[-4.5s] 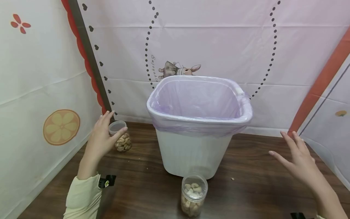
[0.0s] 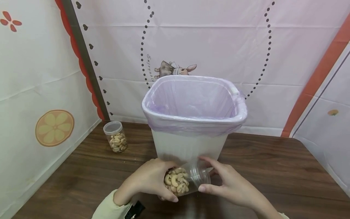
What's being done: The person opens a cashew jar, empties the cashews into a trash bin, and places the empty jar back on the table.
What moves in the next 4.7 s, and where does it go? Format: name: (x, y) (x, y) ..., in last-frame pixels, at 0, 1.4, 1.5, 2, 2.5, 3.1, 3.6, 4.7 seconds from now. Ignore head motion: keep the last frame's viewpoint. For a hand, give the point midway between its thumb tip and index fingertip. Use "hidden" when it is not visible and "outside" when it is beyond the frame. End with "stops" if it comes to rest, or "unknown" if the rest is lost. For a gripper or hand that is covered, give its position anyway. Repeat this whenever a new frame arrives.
right hand: (197, 173) (192, 181) (192, 179) (195, 176) (192, 180) stops

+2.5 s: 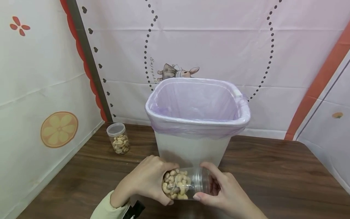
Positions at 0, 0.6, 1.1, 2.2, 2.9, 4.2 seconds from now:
clear plastic screw lid: (202, 182) (206, 181) (202, 183) (203, 181) (206, 181) (205, 188)
right hand: (194, 182) (195, 180) (190, 181) (192, 180) (196, 178) (196, 192)

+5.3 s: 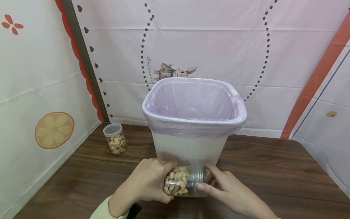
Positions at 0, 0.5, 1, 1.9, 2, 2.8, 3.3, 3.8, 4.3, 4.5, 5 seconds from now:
right hand: (197, 178) (197, 183) (196, 189) (197, 177) (197, 178) (195, 186) (197, 175) (197, 177) (196, 182) stops

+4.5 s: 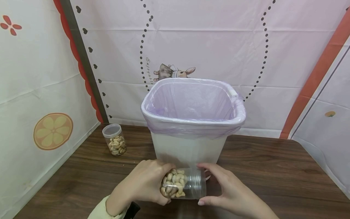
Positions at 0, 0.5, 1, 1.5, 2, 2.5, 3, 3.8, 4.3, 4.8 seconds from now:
clear plastic jar of cashews: (182, 184) (181, 182) (181, 181) (181, 181) (180, 181) (180, 181) (180, 180) (179, 180) (175, 180) (173, 179)
clear plastic screw lid: (201, 184) (200, 181) (200, 181) (200, 181) (199, 181) (200, 180) (198, 179) (200, 179) (201, 185) (201, 197)
left hand: (169, 187) (169, 187) (169, 184) (169, 185) (168, 185) (168, 185) (168, 184) (167, 184) (163, 184) (161, 183)
right hand: (195, 184) (195, 184) (198, 175) (197, 180) (195, 180) (197, 176) (196, 179) (198, 180) (199, 187) (198, 199)

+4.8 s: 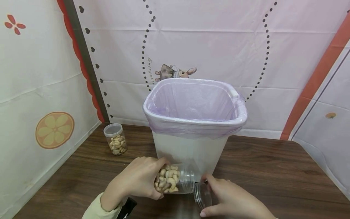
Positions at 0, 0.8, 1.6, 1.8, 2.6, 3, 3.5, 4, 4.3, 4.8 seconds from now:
clear plastic jar of cashews: (174, 179) (174, 179) (174, 179) (174, 179) (166, 171) (158, 165) (144, 157) (133, 134) (129, 118) (131, 96)
clear plastic screw lid: (202, 196) (196, 207) (194, 208) (195, 209) stops
left hand: (162, 183) (161, 183) (162, 183) (161, 184) (156, 176) (149, 171) (140, 164) (128, 142) (125, 127) (125, 104)
right hand: (199, 199) (192, 209) (188, 211) (191, 208) (209, 177) (224, 157) (239, 138) (248, 119) (251, 108) (241, 93)

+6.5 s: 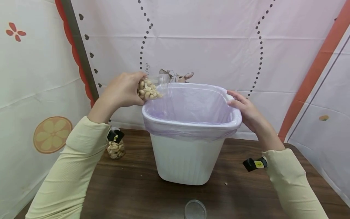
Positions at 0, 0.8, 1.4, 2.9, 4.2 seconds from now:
clear plastic jar of cashews: (154, 88) (157, 88) (160, 90) (161, 94) (164, 99)
left hand: (143, 90) (144, 89) (146, 89) (151, 89) (152, 85)

